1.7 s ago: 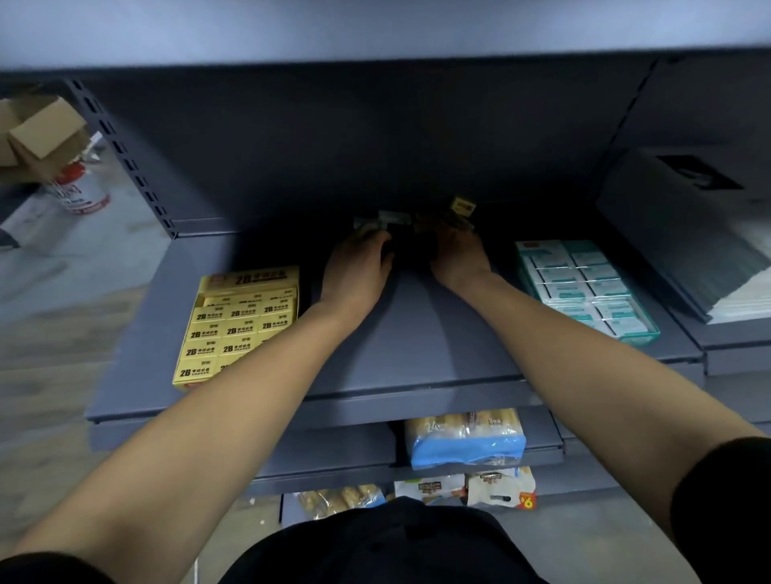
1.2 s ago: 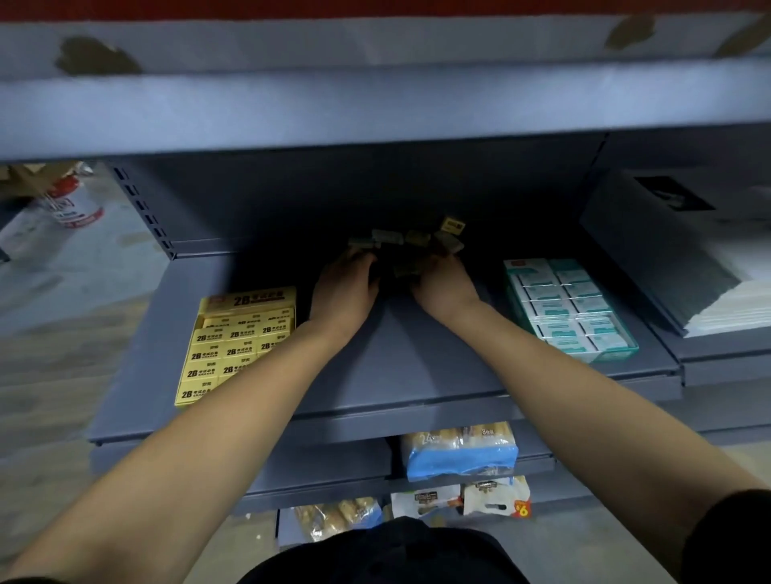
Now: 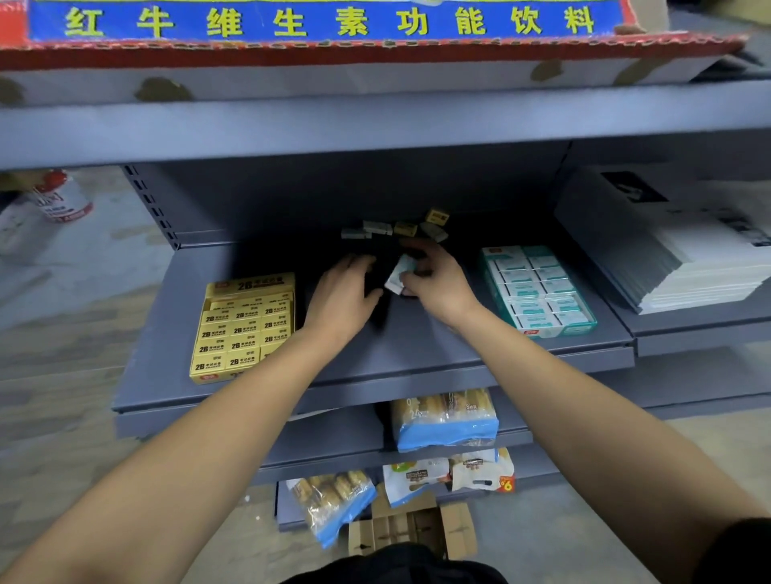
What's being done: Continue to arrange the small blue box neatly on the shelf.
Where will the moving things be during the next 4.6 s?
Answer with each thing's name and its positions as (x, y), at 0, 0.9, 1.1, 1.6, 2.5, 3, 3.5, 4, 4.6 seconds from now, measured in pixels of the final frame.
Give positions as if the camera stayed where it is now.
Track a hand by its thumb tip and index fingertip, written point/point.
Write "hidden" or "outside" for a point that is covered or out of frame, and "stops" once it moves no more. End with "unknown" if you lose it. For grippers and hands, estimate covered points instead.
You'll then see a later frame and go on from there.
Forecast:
small blue-white eraser box: (400, 275) (539, 299) (536, 303) hidden hidden hidden hidden hidden hidden
small blue-white eraser box: (434, 231) (434, 231) (434, 231) (434, 231) (430, 232) (405, 271) (386, 280) (392, 287) (395, 281)
left hand: (378, 288)/(373, 256) (480, 290)/(493, 270) (482, 290)/(494, 271) (444, 280)/(448, 262) (380, 263)/(380, 252) (374, 274)/(372, 256) (370, 287)/(370, 272) (366, 295)/(368, 265) (383, 291)/(382, 272)
right hand: (404, 277)/(401, 247) (551, 298)/(539, 291) (546, 307)/(536, 300) (496, 279)/(484, 271) (442, 241)/(436, 236) (415, 274)/(410, 254) (398, 292)/(388, 266) (391, 286)/(394, 266) (404, 285)/(394, 272)

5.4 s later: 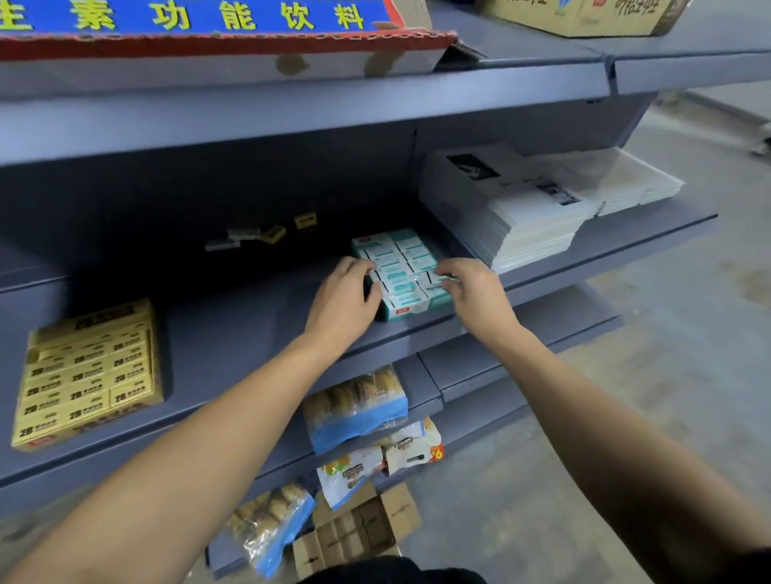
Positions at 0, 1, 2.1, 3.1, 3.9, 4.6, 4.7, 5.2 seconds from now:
small blue-white eraser box: (245, 234) (245, 234) (227, 247) (238, 289) (306, 267) (412, 293) (405, 295) (401, 297)
left hand: (377, 279)/(373, 262) (278, 282)/(274, 267) (214, 276)/(212, 266) (213, 273)/(218, 256) (290, 283)/(289, 258) (366, 291)/(372, 274) (361, 290)/(367, 274) (355, 292)/(360, 275)
right hand: (448, 279)/(440, 269) (316, 277)/(303, 266) (256, 242)/(251, 235) (242, 276)/(235, 262) (321, 271)/(308, 261) (423, 299)/(411, 291) (414, 300)/(402, 293) (419, 297)/(399, 298)

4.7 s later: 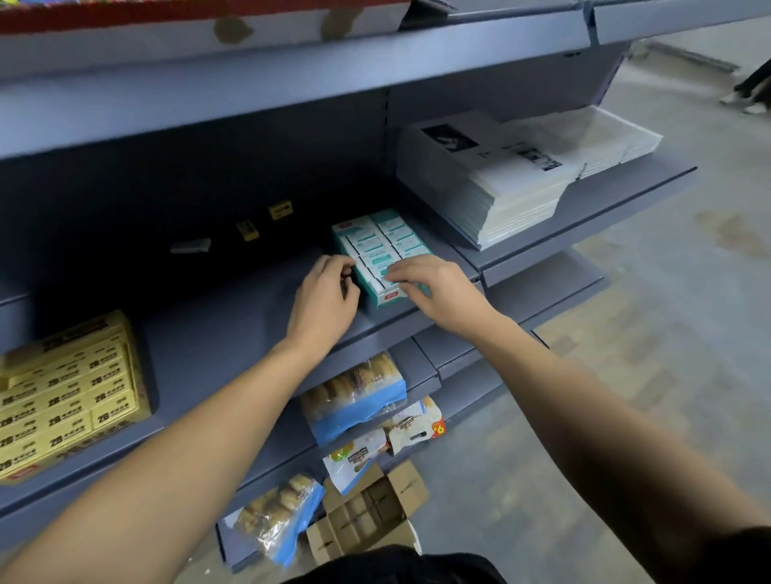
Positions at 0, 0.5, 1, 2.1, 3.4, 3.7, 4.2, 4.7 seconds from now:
small blue-white eraser box: (190, 247) (190, 247) (190, 247) (194, 264) (267, 266) (388, 247) (428, 266) (405, 255)
left hand: (348, 279)/(353, 261) (341, 282)/(345, 263) (207, 297)/(203, 282) (181, 286)/(173, 274) (252, 284)/(242, 262) (339, 260)/(336, 241) (390, 262)/(390, 247) (330, 268)/(330, 252)
right hand: (404, 284)/(391, 278) (408, 280)/(388, 283) (234, 284)/(227, 275) (210, 253)/(209, 257) (281, 271)/(262, 258) (390, 258)/(379, 249) (444, 269)/(431, 266) (392, 252)/(382, 262)

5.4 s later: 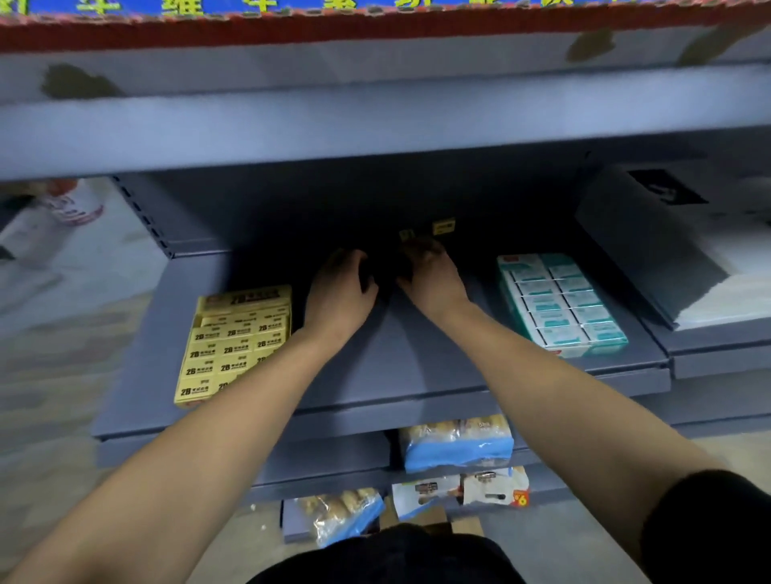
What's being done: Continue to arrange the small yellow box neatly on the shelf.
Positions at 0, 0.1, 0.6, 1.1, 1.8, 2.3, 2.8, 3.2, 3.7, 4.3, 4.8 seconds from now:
small yellow eraser box: (407, 236) (407, 236) (403, 243) (387, 276) (400, 280) (364, 281) (238, 299) (211, 315) hidden hidden hidden
left hand: (369, 278)/(366, 261) (367, 275)/(363, 261) (361, 276)/(357, 259) (373, 283)/(371, 265) (387, 298)/(383, 280) (348, 290)/(347, 267) (188, 331)/(198, 302) (143, 348)/(151, 320) (167, 342)/(177, 316) (240, 321)/(239, 291) (377, 288)/(379, 262)
right hand: (397, 267)/(400, 243) (395, 262)/(401, 235) (420, 248)/(408, 236) (402, 287)/(395, 257) (408, 281)/(407, 266) (373, 293)/(368, 274) (249, 304)/(242, 293) (213, 322)/(204, 314) (224, 325)/(201, 315) (283, 298)/(274, 266) (421, 281)/(415, 257)

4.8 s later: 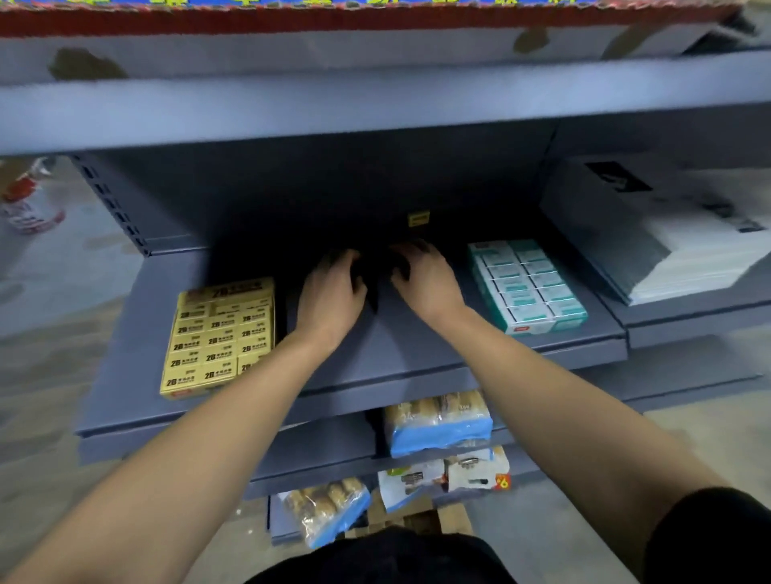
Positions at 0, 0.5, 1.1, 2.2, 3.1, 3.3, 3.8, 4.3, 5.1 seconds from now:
small yellow eraser box: (418, 219) (427, 212) (381, 245) (370, 287) (228, 304) (217, 307) hidden hidden hidden
left hand: (357, 277)/(358, 253) (358, 270)/(357, 246) (344, 272)/(343, 246) (356, 296)/(359, 271) (181, 330)/(177, 302) (168, 336)/(164, 310) (179, 332)/(180, 308) (187, 340)/(194, 333) (206, 337)/(192, 329)
right hand: (399, 270)/(392, 247) (421, 228)/(416, 211) (389, 241)/(378, 238) (368, 282)/(369, 273) (232, 303)/(225, 296) (223, 308)/(217, 300) (218, 321)/(224, 314) (248, 330)/(254, 315) (225, 348)/(243, 313)

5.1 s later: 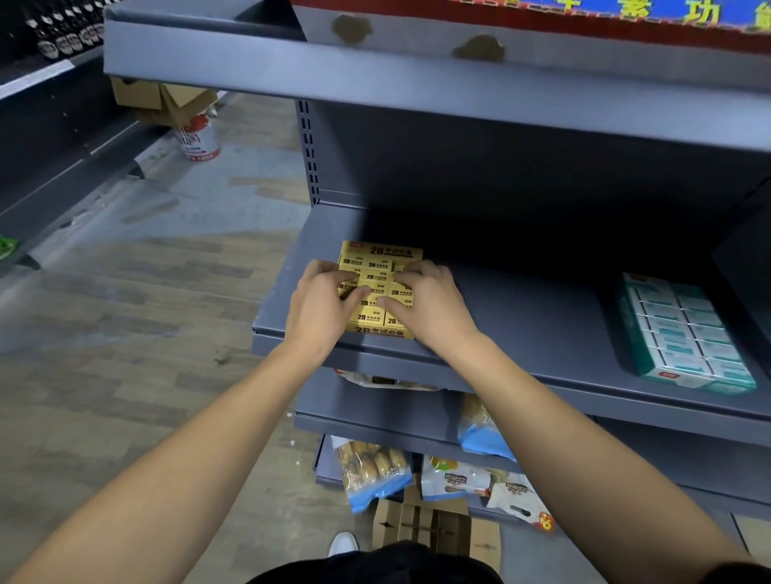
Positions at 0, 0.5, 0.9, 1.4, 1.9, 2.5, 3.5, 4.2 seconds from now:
yellow 2B eraser display box: (378, 290) (466, 296) (482, 297) (484, 299) (484, 299) (484, 299) (480, 298) (481, 306)
teal eraser display box: (683, 332) (683, 332) (683, 332) (689, 334) (660, 327) (586, 313) (562, 312) (564, 321)
left hand: (367, 283)/(353, 273) (461, 290)/(443, 281) (473, 288)/(458, 278) (646, 308)/(637, 295) (691, 334)/(683, 323) (610, 321)/(608, 309) (490, 286)/(484, 277) (488, 304)/(489, 291)
right hand: (379, 297)/(395, 272) (471, 307)/(482, 283) (490, 306)/(497, 284) (659, 317)/(665, 300) (702, 339)/(704, 323) (621, 321)/(625, 306) (533, 295)/(527, 282) (535, 307)/(529, 293)

